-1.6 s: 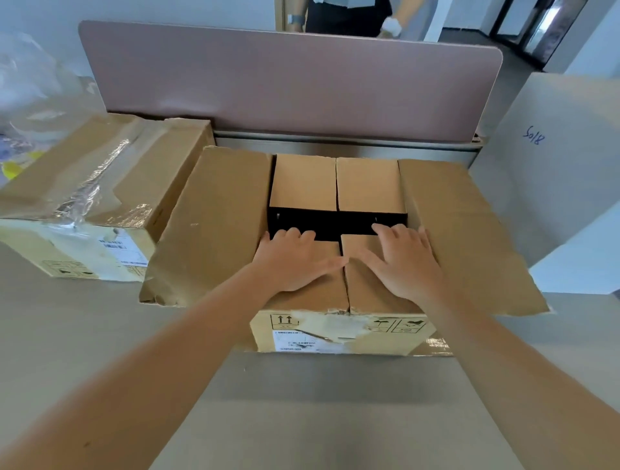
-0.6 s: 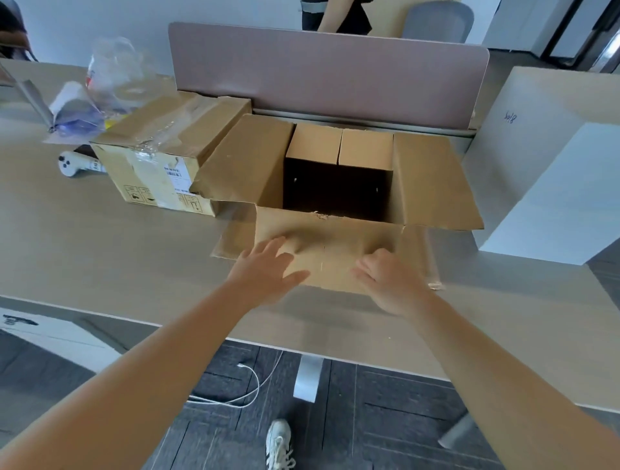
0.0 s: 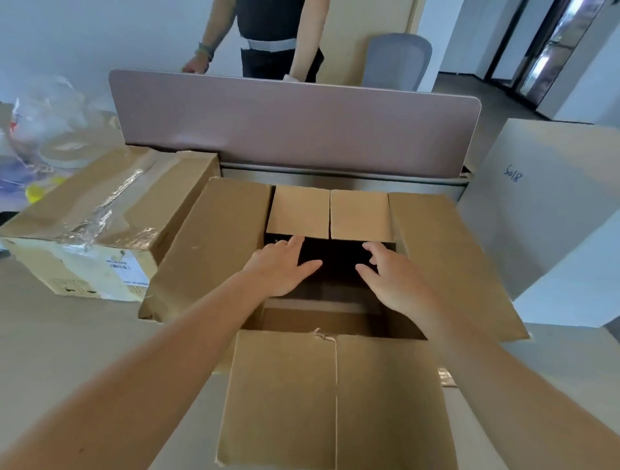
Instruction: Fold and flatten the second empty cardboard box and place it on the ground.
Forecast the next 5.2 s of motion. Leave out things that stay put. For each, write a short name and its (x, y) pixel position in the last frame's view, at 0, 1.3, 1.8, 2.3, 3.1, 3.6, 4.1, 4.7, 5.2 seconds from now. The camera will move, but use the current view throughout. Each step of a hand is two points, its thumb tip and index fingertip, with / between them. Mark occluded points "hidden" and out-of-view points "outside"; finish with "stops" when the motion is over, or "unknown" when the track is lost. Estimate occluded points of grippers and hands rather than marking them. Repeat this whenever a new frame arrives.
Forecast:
open empty cardboard box: (334, 296) (325, 273) (326, 283) (326, 283) (330, 281) (332, 279) (332, 267) (395, 257) (409, 279)
left hand: (318, 259)/(301, 235) (311, 198)/(297, 171) (314, 214)/(305, 188) (311, 324)/(299, 279) (285, 436)/(260, 364) (243, 313)/(224, 331) (266, 282)/(230, 271) (396, 220)/(314, 181) (507, 349)/(428, 231)
right hand: (356, 259)/(360, 238) (357, 203)/(369, 179) (353, 223)/(367, 199) (352, 316)/(360, 281) (377, 455)/(388, 377) (442, 352)/(441, 330) (401, 321)/(411, 336) (537, 268)/(608, 205) (616, 263)/outside

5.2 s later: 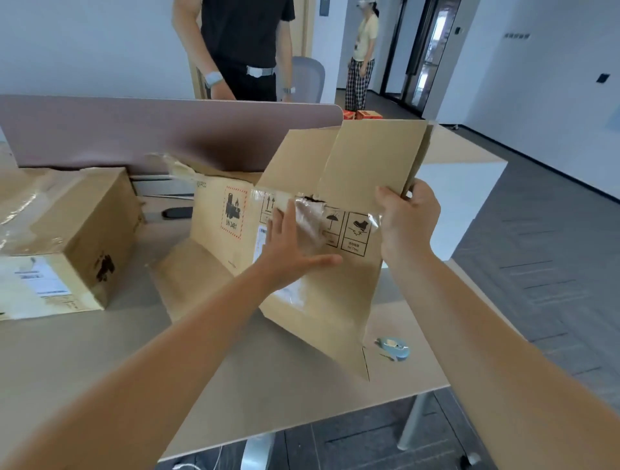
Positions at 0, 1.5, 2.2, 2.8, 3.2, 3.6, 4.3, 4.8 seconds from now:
open empty cardboard box: (300, 242) (293, 268) (244, 303) (249, 321) (247, 321) (253, 317) (256, 321) (254, 287)
left hand: (341, 257)/(290, 195) (292, 369)/(298, 317) (228, 350)/(214, 305) (227, 291)/(221, 264) (231, 297)/(226, 272) (171, 290)/(131, 284) (172, 284)/(143, 290) (163, 253)/(145, 259)
right hand: (378, 189)/(388, 184) (386, 285)/(389, 269) (317, 314)/(323, 289) (250, 281)/(256, 260) (242, 284)/(247, 269) (289, 274)/(316, 258) (299, 270)/(319, 263) (307, 238)/(319, 242)

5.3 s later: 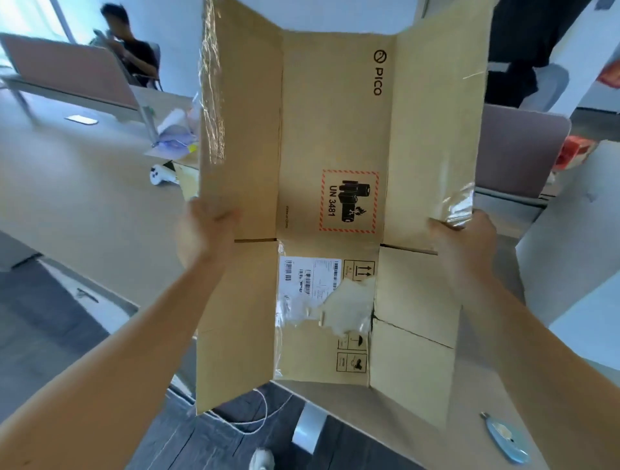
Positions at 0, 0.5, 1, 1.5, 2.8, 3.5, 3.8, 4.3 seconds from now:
open empty cardboard box: (331, 223) outside hidden hidden hidden hidden hidden outside
left hand: (237, 212)/(220, 204) outside unknown
right hand: (428, 217)/(441, 217) (180, 204)/(201, 198) outside unknown

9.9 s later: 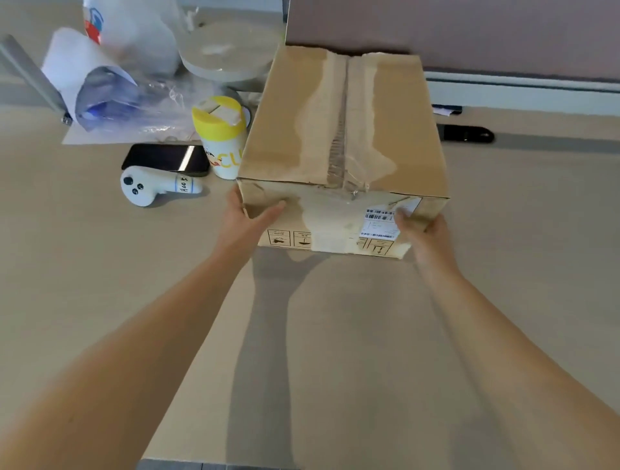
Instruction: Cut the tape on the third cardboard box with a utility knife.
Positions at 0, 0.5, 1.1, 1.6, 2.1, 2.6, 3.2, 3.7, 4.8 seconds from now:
taped cardboard box: (344, 155) (350, 174) (554, 321) outside outside outside outside outside outside
left hand: (288, 205)/(257, 188) (297, 219)/(276, 202) (474, 343)/(436, 329) outside/(599, 319) outside/(581, 309) outside/(612, 418) outside outside outside
right hand: (385, 214)/(394, 208) (400, 227)/(400, 216) outside outside outside outside outside outside outside

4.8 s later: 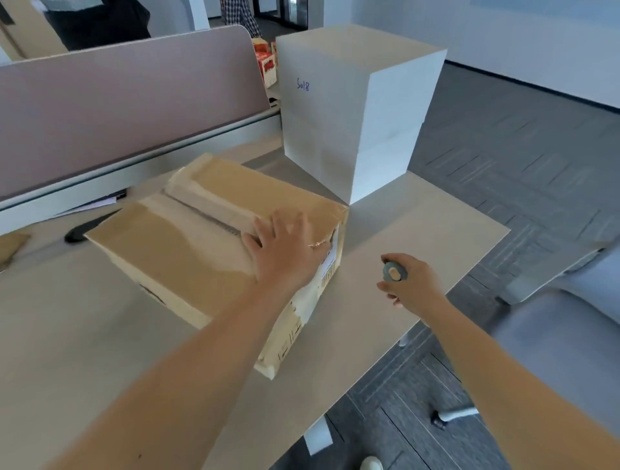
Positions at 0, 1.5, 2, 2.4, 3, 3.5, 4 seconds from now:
taped cardboard box: (228, 252) (254, 238) (252, 240) (252, 241) (252, 242) (261, 258) (286, 273)
small blue utility knife: (393, 272) (364, 229) (362, 231) (363, 237) (363, 256) (401, 241) (332, 214)
left hand: (324, 236)/(300, 218) (334, 237)/(327, 203) (335, 238)/(327, 204) (334, 238)/(326, 204) (336, 238)/(326, 204) (352, 230)/(333, 200) (269, 249)/(238, 210)
right hand: (377, 281)/(377, 257) (357, 216)/(357, 212) (357, 219)/(352, 214) (358, 225)/(351, 221) (353, 244)/(352, 242) (395, 226)/(389, 222) (318, 213)/(317, 201)

